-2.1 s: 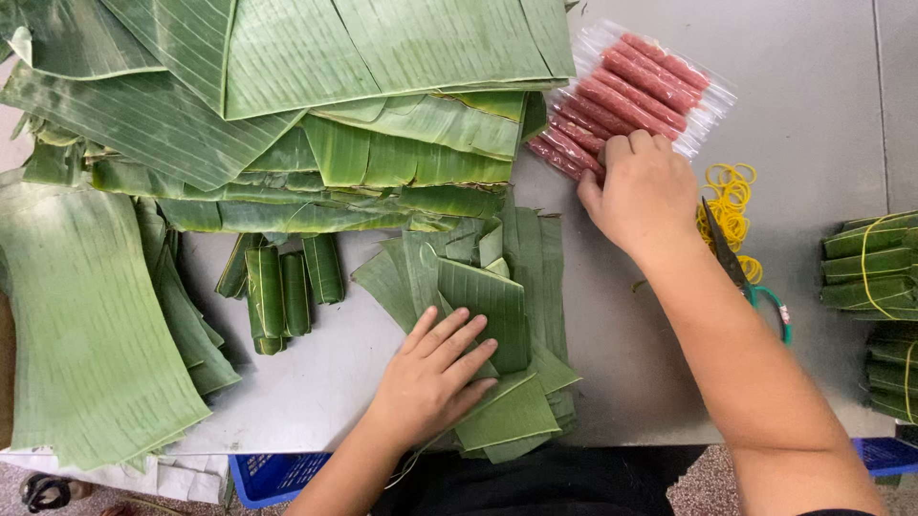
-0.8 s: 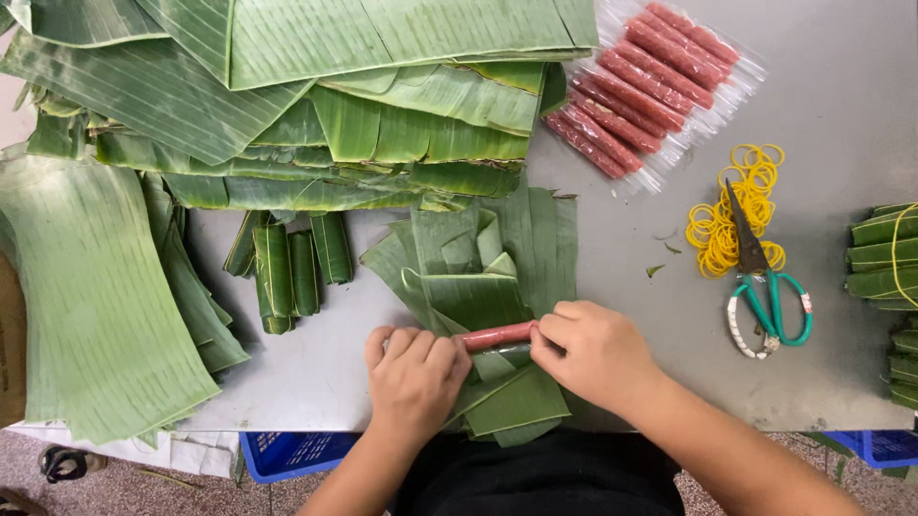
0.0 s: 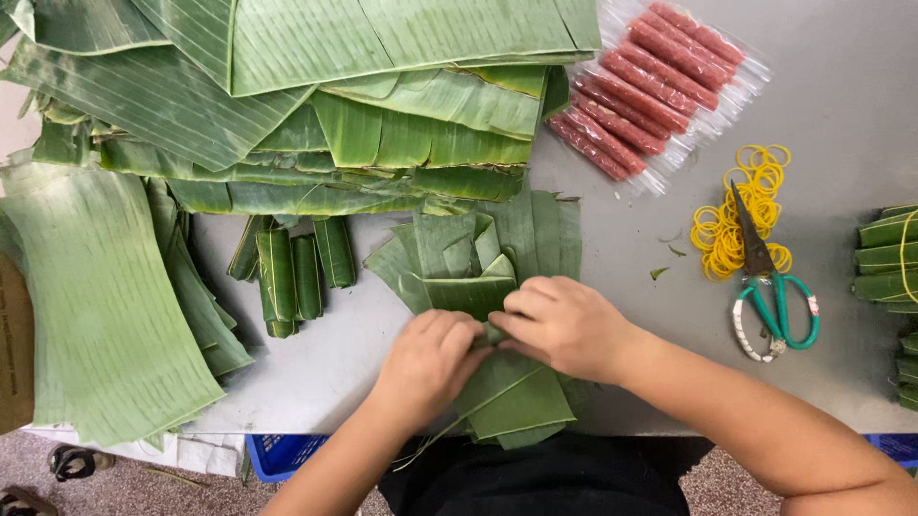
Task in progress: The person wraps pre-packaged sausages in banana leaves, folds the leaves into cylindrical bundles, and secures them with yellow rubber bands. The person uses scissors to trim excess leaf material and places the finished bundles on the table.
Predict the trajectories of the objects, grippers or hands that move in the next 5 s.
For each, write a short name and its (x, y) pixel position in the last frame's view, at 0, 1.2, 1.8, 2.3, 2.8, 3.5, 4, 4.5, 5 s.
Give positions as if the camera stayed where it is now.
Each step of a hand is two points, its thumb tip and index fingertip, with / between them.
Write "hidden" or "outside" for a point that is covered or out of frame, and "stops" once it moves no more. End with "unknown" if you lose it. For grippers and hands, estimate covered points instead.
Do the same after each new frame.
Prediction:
banana leaf wrap bundle: (480, 315) (489, 316) (482, 296) (476, 259) (465, 238) (504, 362) (516, 367) (526, 393) (555, 391)
left hand: (483, 352)/(476, 332) (483, 310)/(470, 302) (476, 306)/(476, 282) (469, 260)/(465, 241) (463, 263)/(448, 217) (513, 383)/(519, 336) (527, 436)/(508, 303) (493, 392)/(564, 334) (535, 438)/(543, 333)
right hand: (512, 344)/(497, 319) (514, 346)/(501, 318) (503, 318)/(494, 290) (497, 277)/(483, 250) (491, 256)/(472, 221) (534, 425)/(496, 356) (526, 450)/(501, 345) (522, 399)/(515, 383) (559, 355)/(539, 338)

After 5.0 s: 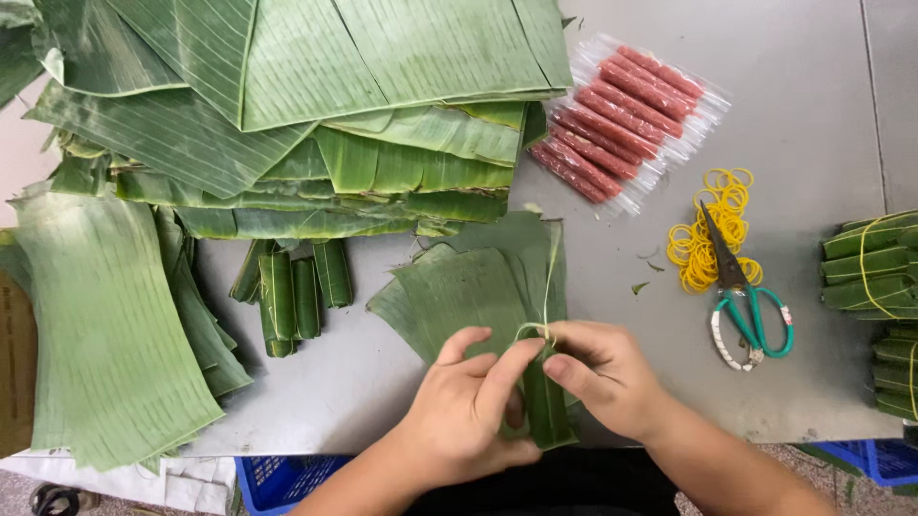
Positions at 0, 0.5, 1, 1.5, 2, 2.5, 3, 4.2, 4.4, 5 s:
banana leaf wrap bundle: (544, 394) (549, 410) (552, 394) (500, 414) outside outside (504, 380) (468, 331) (488, 358) (477, 398)
green-handled scissors: (736, 285) (736, 285) (734, 287) (700, 370) (339, 479) (467, 433) (617, 329) stops
yellow rubber band: hidden hidden hidden hidden hidden hidden hidden (476, 359) (475, 354) (531, 333)
left hand: (527, 442)/(530, 338) (537, 445)/(532, 345) (553, 456)/(545, 319) (491, 489)/(506, 344) outside/(336, 480) outside/(332, 471) (508, 437)/(486, 319) (490, 391)/(440, 278) (484, 438)/(495, 300) (530, 420)/(455, 382)
right hand: (546, 360)/(527, 346) (546, 365)/(531, 355) (733, 349)/(758, 304) (664, 400)/(674, 355) outside/(427, 447) (497, 472)/(490, 380) (682, 301)/(694, 290) (520, 424)/(521, 420) (509, 427)/(509, 418) (520, 362)/(499, 300)

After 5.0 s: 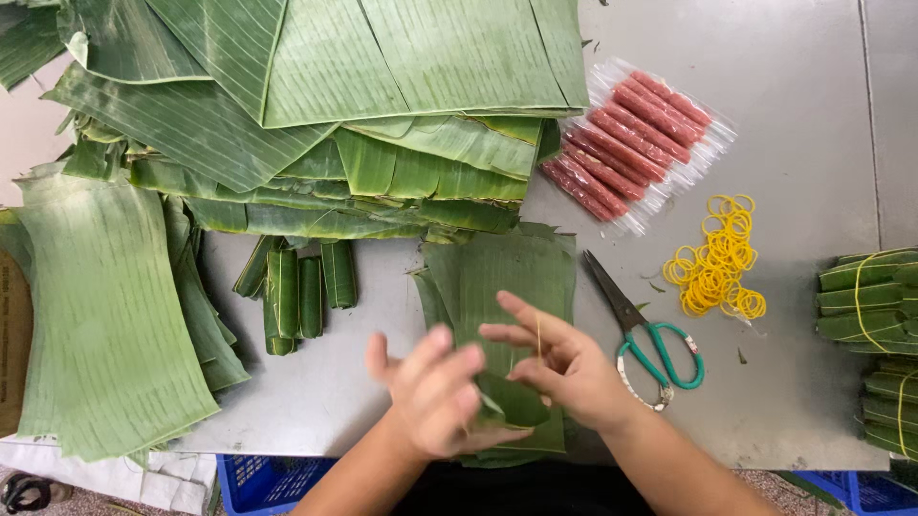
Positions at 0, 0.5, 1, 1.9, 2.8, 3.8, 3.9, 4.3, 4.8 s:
banana leaf wrap bundle: (488, 398) (491, 378) (216, 313) stops
yellow rubber band: (539, 338) (516, 399) (232, 298) stops
large pale banana leaf: (423, 57) (423, 57) (423, 57) (401, 35) (365, 211) (386, 147) (390, 153) (418, 183) (423, 220)
left hand: (536, 424)/(472, 380) (514, 448)/(503, 311) (377, 362)/(325, 283) (270, 308)/(245, 262) (243, 285)/(284, 244) (274, 262)/(272, 226) (293, 263)/(283, 235) (303, 278)/(313, 245) (280, 274)/(295, 252)
right hand: (528, 367)/(507, 306) (523, 359)/(497, 340) (495, 306)/(494, 285) (377, 111)/(369, 94) (483, 269)/(468, 290) (532, 214)/(508, 208) (560, 185)/(526, 184) (469, 261)/(467, 269) (481, 287)/(483, 295)

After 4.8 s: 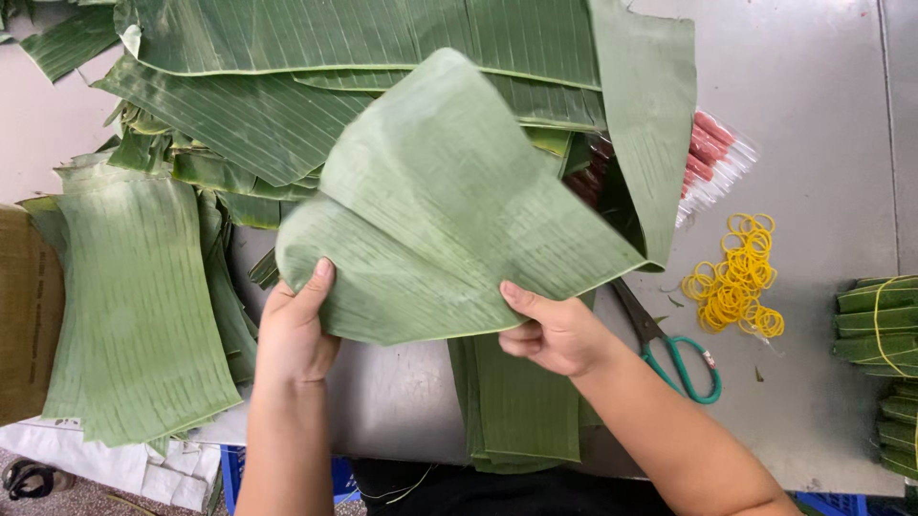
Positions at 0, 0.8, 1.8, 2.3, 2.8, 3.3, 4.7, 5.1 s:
large pale banana leaf: (459, 222) (428, 252) (660, 224) (557, 307) (538, 282) (604, 276) (81, 308) (81, 308)
thin banana leaf strip: hidden hidden (472, 225) (441, 313) (349, 308) (373, 490) stops
banana leaf wrap bundle: hidden hidden hidden hidden hidden (38, 378) (75, 488) (197, 330)
left hand: (320, 264)/(333, 245) (400, 285)/(388, 246) (78, 323)/(72, 315) (487, 321)/(463, 242) (373, 283)/(349, 232) (115, 304)/(45, 279) outside/(8, 441) (234, 417)/(254, 403)
right hand: (511, 289)/(513, 297) (469, 348)/(466, 318) (598, 287)/(573, 331) (577, 438)/(536, 358) (588, 386)/(586, 422) (627, 322)/(621, 310) (321, 422)/(298, 395) (439, 81)/(438, 40)

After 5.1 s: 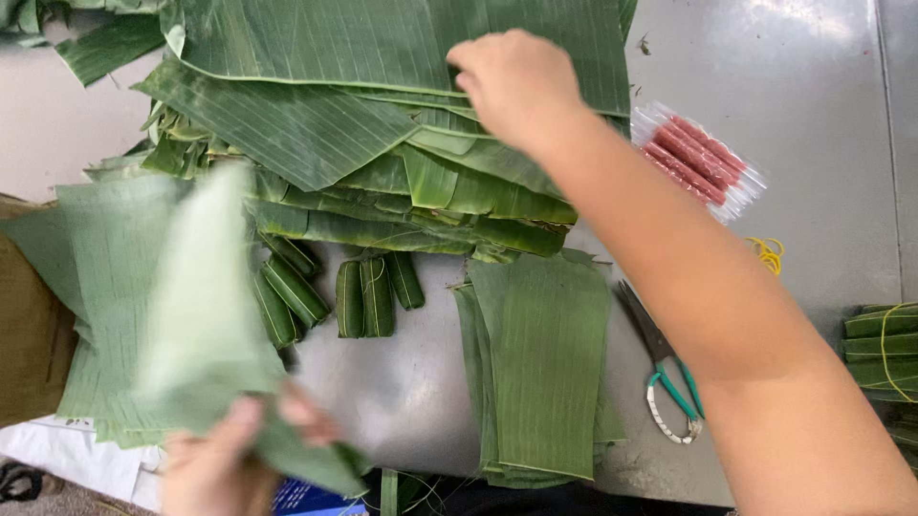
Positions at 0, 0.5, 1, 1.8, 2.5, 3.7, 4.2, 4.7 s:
large dark banana leaf: (387, 43) (382, 31) (480, 100) (348, 161) (380, 90) stops
banana leaf wrap bundle: (215, 330) (372, 449) (442, 267) (401, 297) (544, 320) (556, 357) (561, 367) (566, 368)
plastic-wrapped sausage: (638, 209) (638, 209) (638, 209) (638, 209) (638, 209) (633, 204) (579, 401) (573, 390)
left hand: (248, 417)/(268, 403) (293, 493)/(327, 469) (380, 265)/(465, 238) (410, 322)/(375, 274) (606, 403)/(609, 356) (542, 415)/(579, 386) (523, 395)/(522, 389) (536, 398)/(537, 385)
right hand: (457, 92)/(457, 52) (457, 58)/(468, 57) outside (534, 193)/(478, 221) (611, 350)/(622, 298) (641, 229)/(657, 225) (596, 425)/(586, 411) (580, 414)/(587, 398)

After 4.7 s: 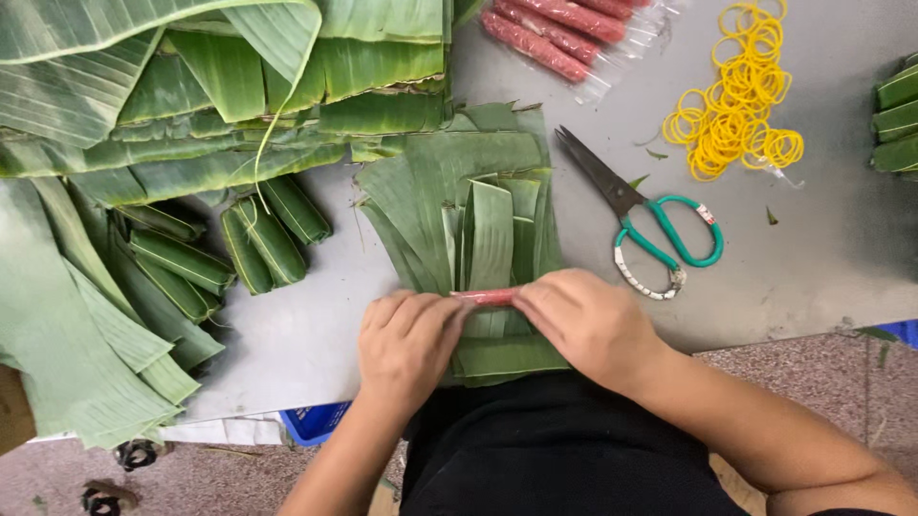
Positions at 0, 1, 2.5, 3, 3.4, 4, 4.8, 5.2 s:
banana leaf wrap bundle: (495, 265) (451, 283) (490, 254) (478, 222) (463, 181) (492, 301) (489, 341) (503, 371)
left hand: (466, 310)/(458, 296) (445, 382)/(450, 364) (486, 275)/(475, 255) (472, 236)/(462, 210) (462, 207)/(450, 175) (492, 331)/(504, 268) (511, 386)/(496, 266) (490, 391)/(550, 308)
right hand: (520, 315)/(525, 295) (469, 316)/(454, 289) (515, 285)/(504, 252) (493, 251)/(484, 219) (503, 214)/(477, 176) (515, 318)/(492, 232) (510, 420)/(479, 318) (504, 387)/(491, 375)

